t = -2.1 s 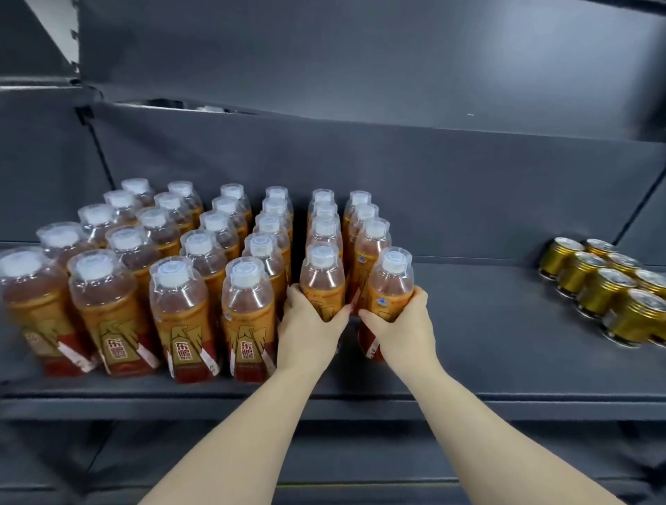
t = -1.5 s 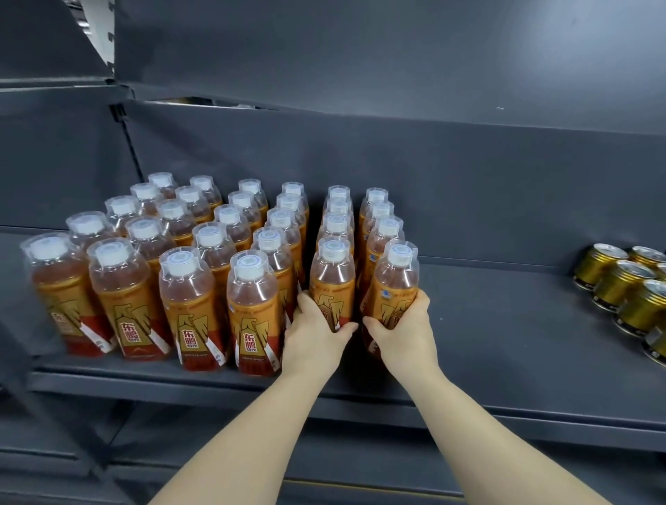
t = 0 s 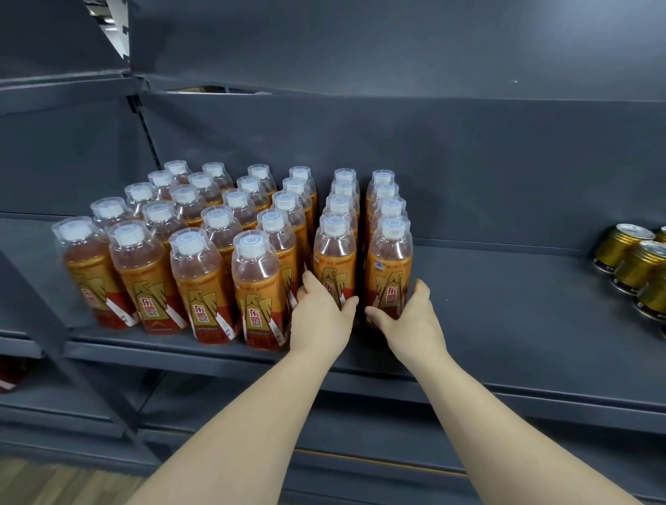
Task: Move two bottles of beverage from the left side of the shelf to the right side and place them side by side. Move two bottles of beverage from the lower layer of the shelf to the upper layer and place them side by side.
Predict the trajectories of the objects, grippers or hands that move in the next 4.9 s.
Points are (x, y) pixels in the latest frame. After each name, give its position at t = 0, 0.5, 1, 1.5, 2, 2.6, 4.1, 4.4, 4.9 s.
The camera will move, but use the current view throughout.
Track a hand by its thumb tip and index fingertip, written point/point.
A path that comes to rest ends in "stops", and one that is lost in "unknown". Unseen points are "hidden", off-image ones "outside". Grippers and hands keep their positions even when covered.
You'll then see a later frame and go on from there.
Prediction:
left hand: (354, 295)/(303, 266) (322, 343)/(302, 305) (45, 458)/(49, 403) outside outside outside outside outside outside
right hand: (364, 305)/(413, 276) (347, 350)/(373, 320) (87, 451)/(145, 382) outside outside outside outside outside outside

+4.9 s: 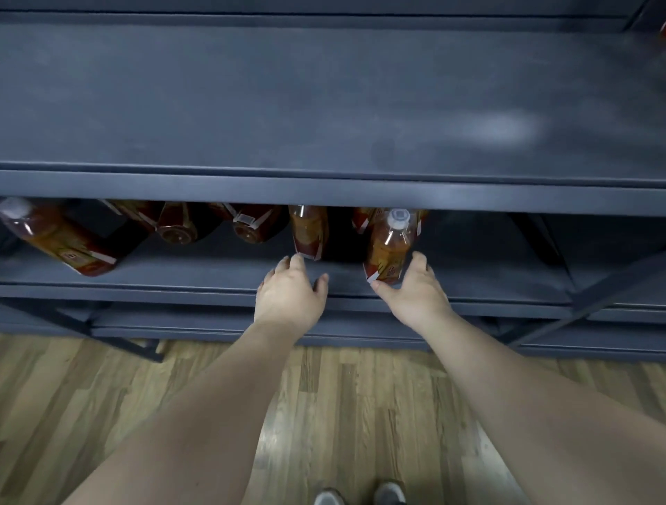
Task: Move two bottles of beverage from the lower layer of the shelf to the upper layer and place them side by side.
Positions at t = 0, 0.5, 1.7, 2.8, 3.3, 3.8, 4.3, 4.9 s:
amber drink bottle with clear cap: (308, 230) (307, 215) (326, 223) (332, 229) (327, 264) (342, 278) outside outside
amber drink bottle with clear cap: (390, 247) (390, 244) (388, 227) (388, 229) (384, 268) (439, 299) outside hidden
left hand: (323, 272)/(297, 255) (330, 237)/(282, 217) (352, 236)/(304, 212) (355, 243)/(311, 226) (353, 281)/(310, 256) (379, 307)/(314, 256) outside outside
right hand: (372, 279)/(409, 254) (367, 257)/(402, 240) (366, 241)/(409, 220) (367, 242)/(405, 222) (359, 286)/(392, 260) (396, 324)/(451, 288) outside unknown

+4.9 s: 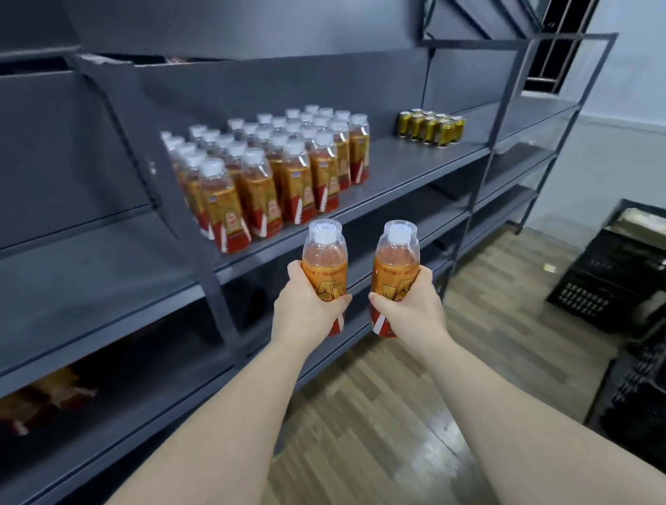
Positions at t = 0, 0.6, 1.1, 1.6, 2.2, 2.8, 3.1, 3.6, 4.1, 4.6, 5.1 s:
amber drink bottle with clear cap: (325, 275) (393, 196) (372, 165) (355, 162) stops
amber drink bottle with clear cap: (394, 276) (438, 207) (409, 168) (378, 162) (364, 161) (362, 161) stops
left hand: (352, 290)/(311, 266) (412, 208)/(382, 191) (389, 172)/(356, 164) (370, 166)/(339, 163) (365, 169)/(333, 163) (366, 169)/(334, 163) (365, 170)/(334, 165) (366, 170)/(335, 163) (374, 175)/(336, 164) (363, 200)/(335, 190) (268, 298)/(230, 301)
right hand: (370, 290)/(403, 269) (421, 211)/(445, 199) (399, 170)/(417, 159) (379, 163)/(389, 150) (366, 166)/(375, 150) (367, 168)/(372, 152) (366, 169)/(373, 152) (367, 168)/(370, 152) (379, 177)/(384, 162) (365, 200)/(358, 185) (284, 281)/(264, 253)

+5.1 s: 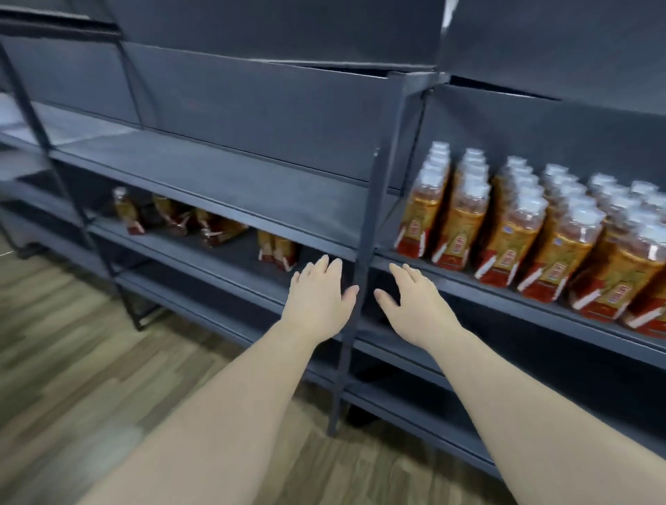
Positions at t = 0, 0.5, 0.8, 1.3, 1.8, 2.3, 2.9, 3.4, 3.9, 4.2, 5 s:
left hand: (353, 283)/(336, 264) (206, 270)/(191, 263) (162, 241)/(144, 235) (167, 225)/(155, 218) (178, 224)/(177, 218) (215, 236)/(218, 229) (234, 251)/(236, 244) (262, 255)/(257, 235) (274, 247)/(265, 234) (273, 247)/(265, 235) (272, 248)/(260, 237)
right hand: (378, 287)/(393, 259) (235, 266)/(250, 241) (194, 238)/(206, 220) (186, 230)/(198, 214) (191, 233)/(210, 223) (225, 242)/(248, 236) (247, 259)/(268, 258) (273, 259)/(300, 251) (276, 251)/(294, 249) stops

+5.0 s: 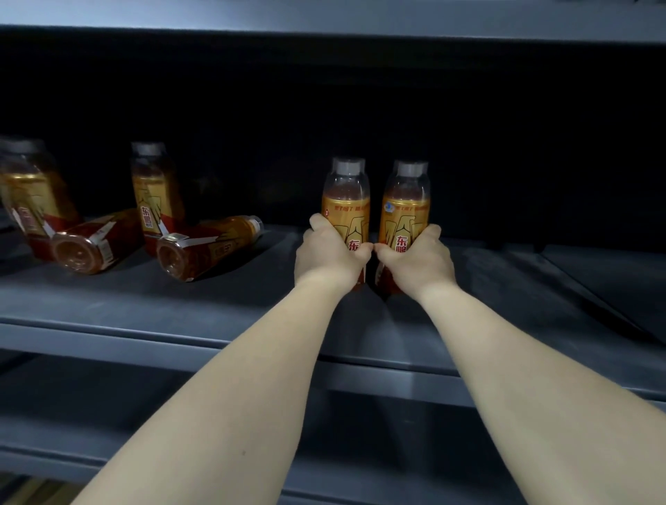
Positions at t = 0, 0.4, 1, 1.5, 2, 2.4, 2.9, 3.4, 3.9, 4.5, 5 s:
amber drink bottle with clear cap: (346, 219) (340, 220) (340, 203) outside hidden hidden hidden hidden hidden outside outside
amber drink bottle with clear cap: (403, 223) (404, 229) (437, 251) outside hidden hidden hidden hidden hidden outside outside
left hand: (368, 240)/(326, 223) (364, 245)/(320, 230) (376, 278)/(320, 237) outside/(621, 184) unknown
right hand: (377, 241)/(413, 233) (375, 248)/(416, 240) (389, 295)/(454, 280) outside unknown

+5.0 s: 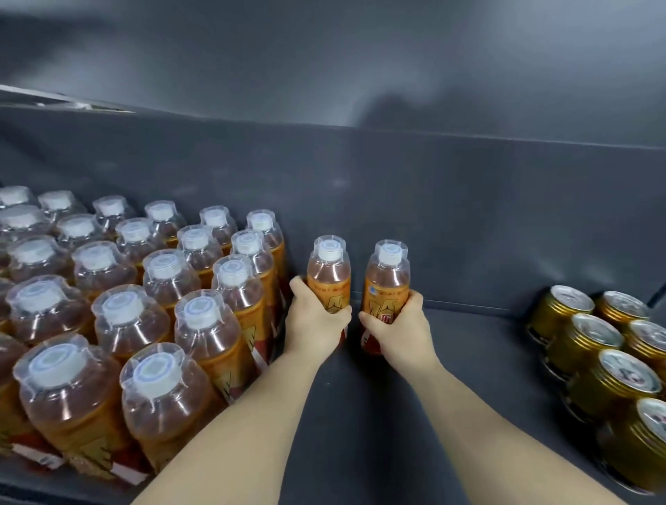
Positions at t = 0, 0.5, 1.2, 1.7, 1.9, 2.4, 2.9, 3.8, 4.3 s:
amber drink bottle with clear cap: (329, 285) (327, 268) (326, 264) (325, 264) (325, 264) (325, 264) (325, 264) hidden hidden
amber drink bottle with clear cap: (385, 294) (378, 280) (377, 274) (364, 266) (364, 266) (364, 266) (364, 266) (364, 266) hidden
left hand: (348, 302)/(310, 280) (342, 287)/(306, 258) (339, 288)/(306, 257) (341, 286)/(292, 259) (345, 296)/(297, 273) (382, 363)/(350, 322) (345, 504)/(320, 426) unknown
right hand: (361, 313)/(394, 293) (353, 298)/(384, 277) (351, 291)/(386, 273) (356, 295)/(406, 274) (370, 309)/(415, 284) (381, 368)/(394, 329) (367, 464)/(391, 400) unknown

